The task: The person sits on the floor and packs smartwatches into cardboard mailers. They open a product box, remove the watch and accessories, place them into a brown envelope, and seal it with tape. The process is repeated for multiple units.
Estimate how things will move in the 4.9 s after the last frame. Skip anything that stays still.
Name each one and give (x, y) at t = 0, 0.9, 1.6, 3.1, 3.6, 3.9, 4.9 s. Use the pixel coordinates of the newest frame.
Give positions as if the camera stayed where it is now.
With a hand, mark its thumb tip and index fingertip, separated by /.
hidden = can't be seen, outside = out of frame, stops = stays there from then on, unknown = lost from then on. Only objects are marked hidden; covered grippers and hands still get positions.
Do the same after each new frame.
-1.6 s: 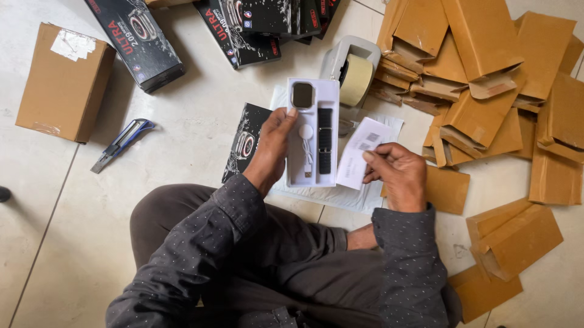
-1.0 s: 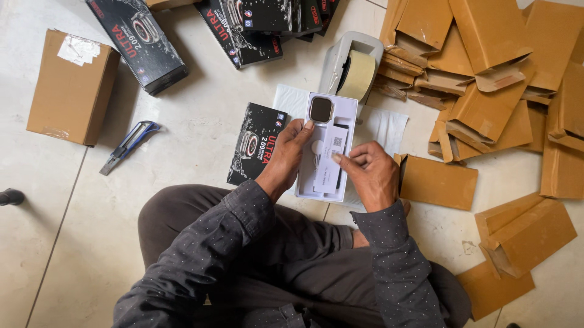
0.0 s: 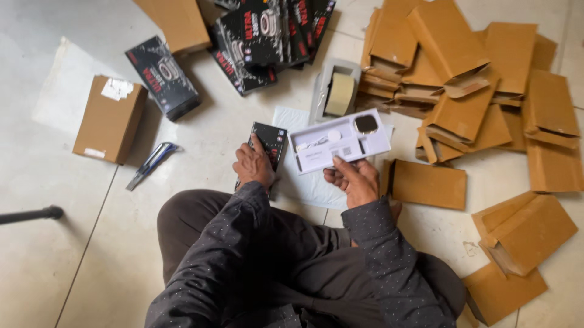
white tray with smartwatch: (339, 141) (359, 169) (364, 164) hidden hidden hidden hidden
white paper leaflet: (329, 155) (345, 178) (349, 173) hidden hidden hidden hidden
black Ultra smartwatch box: (266, 150) (274, 155) (266, 144) (361, 167) (354, 172) (322, 159) (310, 155)
brown cardboard mailer: (426, 184) (426, 184) (426, 184) (426, 184) (426, 184) (426, 184) (442, 176)
left hand: (275, 173)/(248, 131) (269, 177)/(270, 132) (269, 164)/(250, 116) (353, 213)/(380, 162) (331, 184)/(305, 152) (293, 154)/(292, 153) (293, 150)/(294, 147)
right hand: (338, 158)/(336, 156) (352, 187)/(350, 180) (357, 183)/(355, 174) (344, 194)/(337, 177) (362, 187)/(352, 180) (370, 180)/(367, 172) (408, 143)/(396, 139)

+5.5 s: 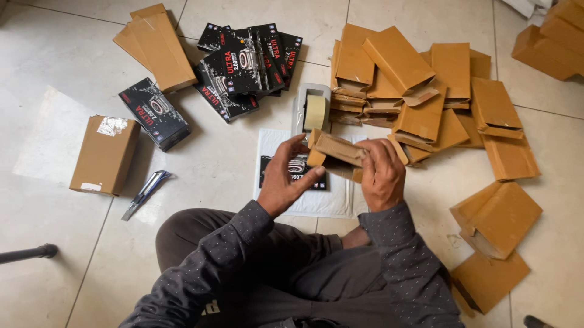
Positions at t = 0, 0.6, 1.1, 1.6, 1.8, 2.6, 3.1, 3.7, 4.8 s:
black Ultra smartwatch box: (294, 171) (294, 171) (294, 171) (290, 160) (285, 166) (374, 113) (329, 133) (292, 154) hidden
brown cardboard mailer: (338, 158) (304, 154) (308, 162) (253, 119) (250, 117) (275, 134) (292, 170) (297, 168) (304, 185)
left hand: (320, 170)/(302, 136) (296, 165)/(294, 158) (293, 155)/(293, 169) (231, 115)/(230, 141) (231, 114)/(228, 141) (264, 128)/(266, 141) (281, 145)/(289, 155) (278, 145)/(292, 164) (299, 151)/(294, 160)
right hand: (370, 154)/(363, 145) (319, 153)/(324, 144) (330, 155)/(328, 152) (297, 175)/(303, 152) (290, 191)/(296, 155) (365, 155)/(372, 143) (326, 163)/(334, 145) (304, 173)/(306, 148) (334, 161)/(331, 156)

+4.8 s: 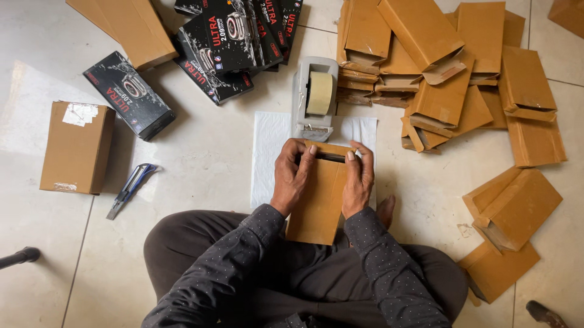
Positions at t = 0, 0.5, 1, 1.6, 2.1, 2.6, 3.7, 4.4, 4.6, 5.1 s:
brown cardboard mailer: (319, 193) (319, 194) (322, 193) (321, 196) (323, 194) (320, 194) (320, 193) (318, 192) (313, 187) (306, 186)
left hand: (313, 147)/(307, 155) (314, 147)/(316, 149) (310, 143)/(314, 152) (323, 154)/(323, 156) (316, 151)/(304, 149) (314, 157)/(311, 159) (320, 162)/(317, 137) (326, 163)/(319, 147) (317, 156)/(310, 147) (308, 153)/(304, 143)
right hand: (353, 156)/(349, 147) (350, 153)/(340, 153) (360, 155)/(353, 154) (353, 165)/(354, 165) (356, 160)/(352, 155) (341, 158)/(343, 155) (331, 162)/(335, 150) (332, 156)/(332, 150) (338, 143)/(338, 140) (311, 118)/(318, 130)

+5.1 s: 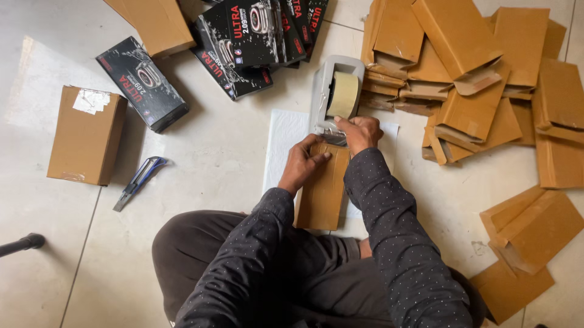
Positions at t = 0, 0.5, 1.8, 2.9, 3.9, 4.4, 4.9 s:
brown cardboard mailer: (323, 187) (322, 185) (321, 189) (344, 224) (334, 226) (342, 229) (348, 223)
left hand: (328, 153)/(325, 141) (325, 153)/(321, 142) (326, 156)/(322, 146) (337, 219)/(329, 204) (314, 223)/(316, 214) (332, 228)/(324, 218) (331, 213)/(325, 210)
right hand: (336, 115)/(341, 129) (343, 120)/(343, 127) (333, 160)/(335, 165) (357, 240)/(386, 215) (337, 229)/(361, 209) (353, 224)/(348, 221) (336, 231)/(357, 207)

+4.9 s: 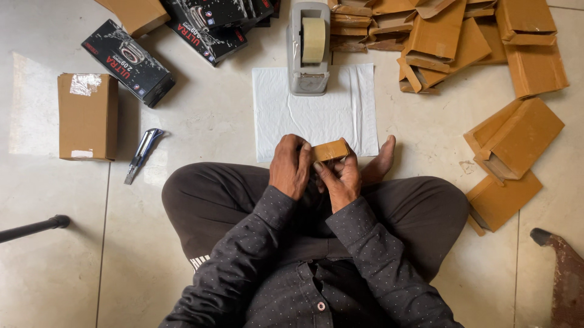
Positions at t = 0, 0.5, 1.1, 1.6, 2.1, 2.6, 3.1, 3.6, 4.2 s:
brown cardboard mailer: (327, 154) (329, 152) (316, 126) (318, 117) (321, 108) (315, 114) (313, 117) (313, 129) (311, 116)
left hand: (307, 143)/(303, 145) (343, 166)/(315, 148) (259, 101)/(268, 97) (277, 96)/(271, 119) (270, 103)/(277, 102) (279, 98)/(276, 113) (261, 88)/(267, 110) (282, 98)/(273, 100) (274, 101)/(264, 86)
right hand: (318, 163)/(336, 141) (310, 174)/(322, 159) (350, 129)/(346, 128) (345, 114)/(344, 119) (351, 111)/(348, 114) (345, 112)/(343, 114) (345, 110)/(341, 115) (347, 110)/(352, 120) (296, 129)/(303, 102)

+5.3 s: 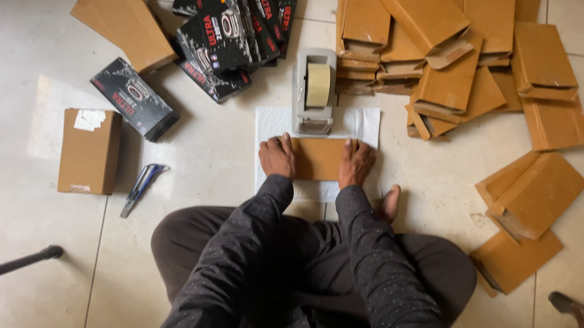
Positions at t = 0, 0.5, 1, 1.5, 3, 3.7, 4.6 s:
left hand: (285, 136)/(278, 140) (277, 142)/(287, 150) (287, 155)/(274, 132) (266, 143)/(286, 143) (303, 148)/(290, 136) (302, 146)/(289, 138) (289, 150)/(287, 137)
right hand: (348, 142)/(357, 143) (381, 146)/(363, 150) (350, 158)/(362, 135) (353, 146)/(371, 142) (323, 145)/(343, 138) (324, 146)/(340, 140) (352, 152)/(359, 144)

